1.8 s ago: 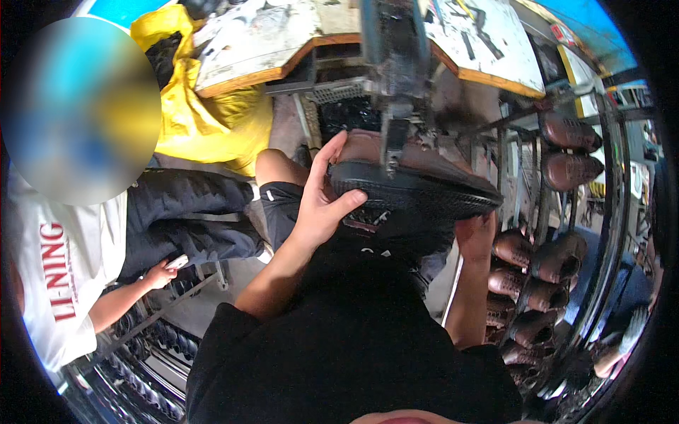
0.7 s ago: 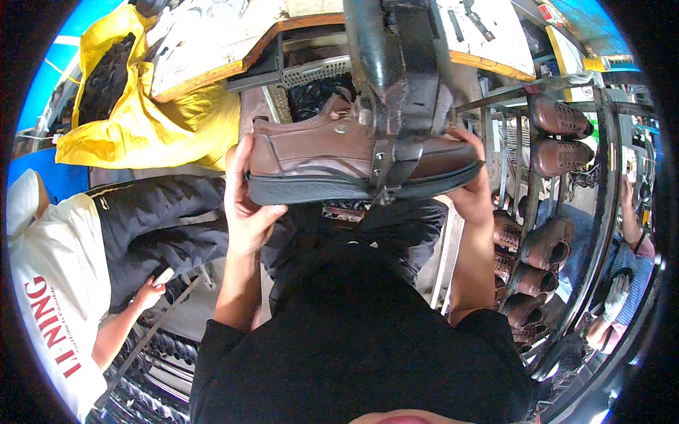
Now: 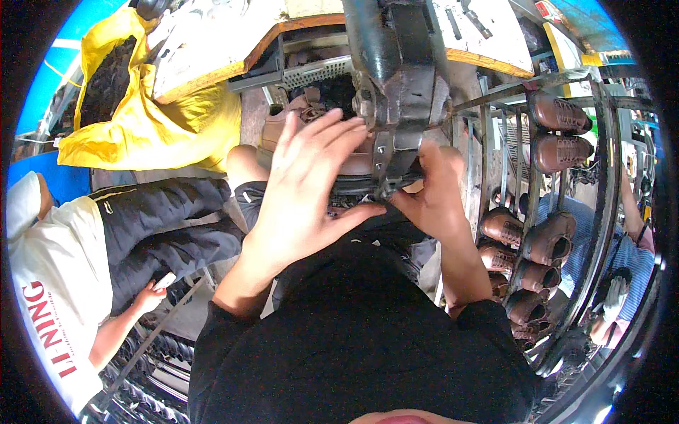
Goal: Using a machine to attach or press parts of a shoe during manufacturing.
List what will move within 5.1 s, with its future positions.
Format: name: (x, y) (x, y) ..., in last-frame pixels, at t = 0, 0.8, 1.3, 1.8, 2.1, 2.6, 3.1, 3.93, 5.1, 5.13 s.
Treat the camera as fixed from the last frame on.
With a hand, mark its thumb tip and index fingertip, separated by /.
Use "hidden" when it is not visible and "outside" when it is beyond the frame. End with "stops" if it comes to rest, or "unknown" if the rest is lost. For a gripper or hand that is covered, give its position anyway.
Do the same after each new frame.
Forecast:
brown leather shoe with black sole: (345, 154) (384, 168) (429, 154) (418, 163) (344, 165) (355, 166) (390, 172) (390, 175) (338, 172) (340, 173)
left hand: (371, 205)/(361, 129) (371, 208)/(361, 157) (353, 197)/(345, 149) (298, 187)/(292, 142) (247, 197)/(234, 152) (354, 214)/(348, 129) (371, 215)/(355, 146) (378, 219)/(352, 148) (340, 233)/(301, 150) (343, 229)/(305, 155)
right hand: (383, 193)/(389, 137) (380, 195)/(405, 126) (474, 180)/(501, 114) (468, 209)/(505, 133) (420, 215)/(449, 133) (379, 212)/(385, 140) (387, 216)/(407, 136) (414, 208)/(423, 151) (350, 205)/(351, 163) (350, 209)/(350, 167)

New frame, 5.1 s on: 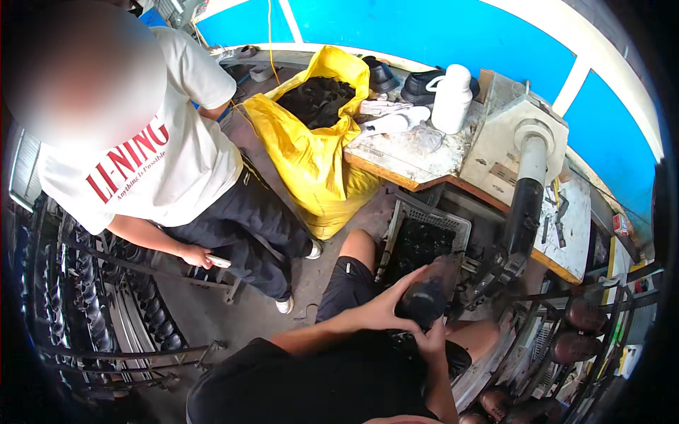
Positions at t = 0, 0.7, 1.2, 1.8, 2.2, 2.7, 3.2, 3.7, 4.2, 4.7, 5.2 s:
brown leather shoe with black sole: (430, 294) (416, 309) (416, 307) (417, 308) (398, 291) (367, 269) (367, 260) (393, 284) (411, 287) (455, 302) (477, 309)
left hand: (417, 324)/(425, 267) (400, 322)/(425, 296) (403, 321)/(424, 292) (403, 319)/(424, 291) (387, 302)/(412, 283) (356, 290)/(382, 256) (355, 286)/(388, 259) (377, 305)/(403, 270) (370, 295)/(377, 244) (412, 306)/(421, 261) (421, 304)/(431, 258)
right hand: (414, 322)/(431, 296) (431, 324)/(434, 320) (436, 322)/(441, 318) (438, 320)/(443, 313) (428, 308)/(431, 308) (415, 290)/(421, 281) (402, 294)/(408, 291) (408, 313)/(430, 288) (421, 319)/(463, 280) (480, 342)/(523, 303) (490, 351)/(541, 314)

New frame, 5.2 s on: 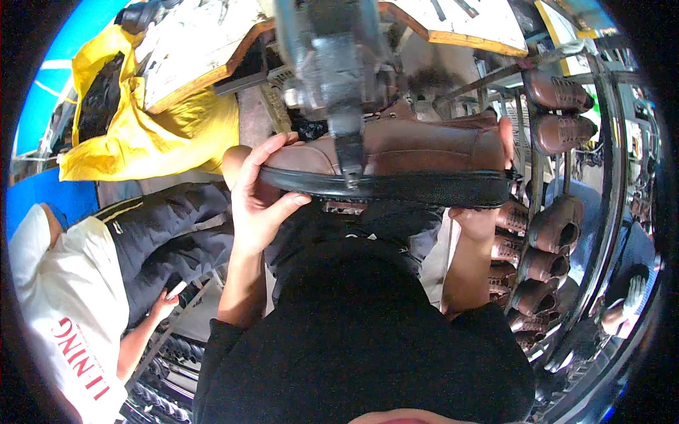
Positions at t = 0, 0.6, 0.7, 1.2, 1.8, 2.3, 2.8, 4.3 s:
brown leather shoe with black sole: (387, 161) (370, 152) (366, 154) (347, 151) (340, 148) (335, 148) (360, 155) (391, 158)
left hand: (311, 200)/(279, 138) (351, 207)/(331, 118) (347, 205)/(327, 118) (328, 194)/(296, 145) (298, 187)/(276, 140) (303, 188)/(283, 131) (354, 207)/(327, 141) (344, 214)/(331, 172)
right hand: (447, 214)/(498, 117) (362, 204)/(406, 111) (361, 204)/(406, 111) (356, 204)/(402, 110) (331, 196)/(366, 109) (328, 187)/(334, 93) (360, 196)/(358, 102) (465, 190)/(457, 138)

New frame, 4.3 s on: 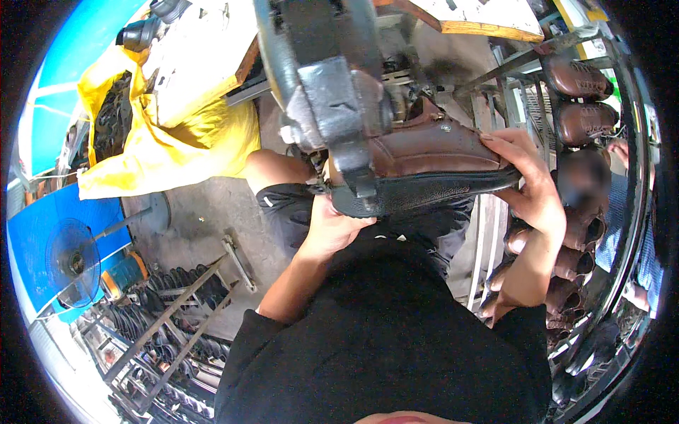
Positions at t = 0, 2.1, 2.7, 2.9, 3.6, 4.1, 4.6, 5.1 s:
brown leather shoe with black sole: (419, 164) (352, 193) (350, 185) (349, 185) (366, 197) (384, 166) (383, 162) (375, 149)
left hand: (373, 224)/(358, 181) (322, 212)/(349, 199) (318, 195)/(335, 192) (320, 197)/(339, 193) (342, 205)/(357, 194) (361, 208)/(347, 160) (380, 202)/(370, 150) (374, 196)/(360, 154)
right hand: (494, 193)/(485, 141) (400, 189)/(402, 146) (418, 181)/(413, 144) (421, 174)/(416, 139) (409, 195)/(415, 145) (408, 186)/(425, 138) (390, 205)/(398, 149) (393, 200)/(387, 145)

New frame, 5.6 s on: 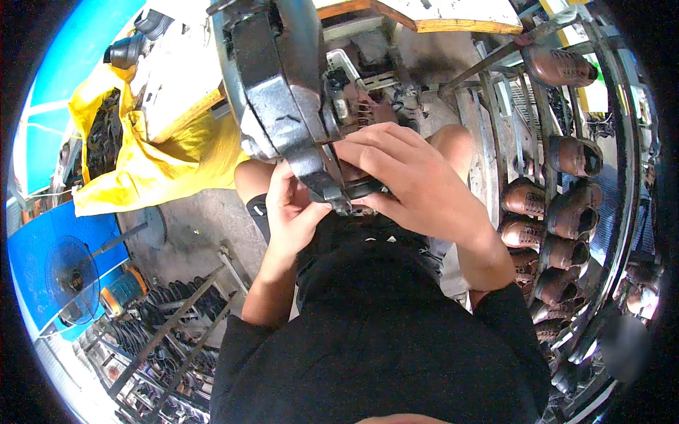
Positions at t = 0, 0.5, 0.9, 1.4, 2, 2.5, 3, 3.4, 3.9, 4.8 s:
brown leather shoe with black sole: (359, 148) (474, 226) (540, 357) (536, 356) (538, 351) (538, 351) (538, 351) hidden hidden hidden
brown leather shoe with black sole: hidden (556, 372) (530, 375) (510, 376) (496, 376) (472, 296) (438, 177) (449, 162) (300, 178) (322, 179)
left hand: (331, 200)/(307, 158) (420, 267)/(447, 256) outside outside (454, 283)/(469, 285) (413, 275)/(450, 210) (382, 227)/(326, 135) (363, 220)/(300, 131) (280, 234)/(223, 162) (353, 196)/(340, 147)
right hand: (359, 200)/(334, 146) (470, 248)/(486, 202) (509, 358)/(521, 348) (531, 355)/(536, 352) (521, 372)/(527, 370) (460, 272)/(457, 246) (505, 197)/(503, 151) (520, 192)/(536, 123) (431, 177)/(438, 108) (377, 195)/(375, 141)

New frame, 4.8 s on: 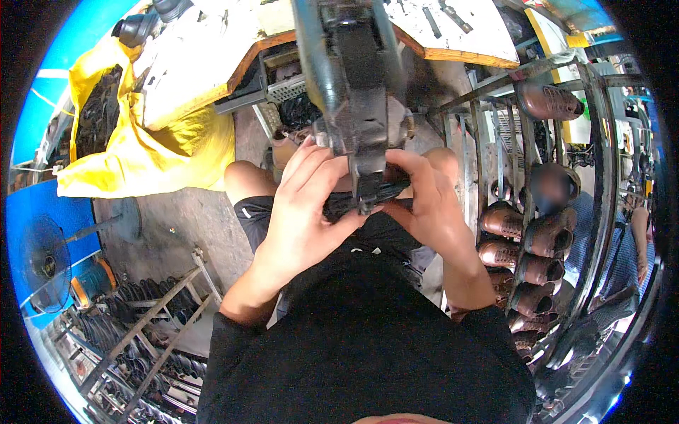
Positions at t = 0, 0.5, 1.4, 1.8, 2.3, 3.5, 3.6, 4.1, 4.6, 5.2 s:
brown leather shoe with black sole: (361, 182) (374, 178) (399, 176) (330, 185) (351, 195) (355, 189) (364, 188) (372, 183) (404, 183) (434, 246)
left hand: (357, 205)/(354, 157) (365, 221)/(350, 172) (312, 206)/(288, 168) (244, 204)/(227, 166) (341, 220)/(337, 152) (337, 233)/(308, 179) (354, 232)/(330, 170) (357, 226)/(336, 183) (356, 223)/(316, 167) (369, 197)/(383, 175)
right hand: (379, 207)/(386, 156) (376, 199)/(386, 133) (455, 211)/(486, 131) (401, 229)/(420, 145) (374, 221)/(372, 146) (372, 222)/(378, 166) (379, 223)/(388, 165) (407, 220)/(410, 160) (465, 213)/(464, 156) (431, 281)/(444, 255)

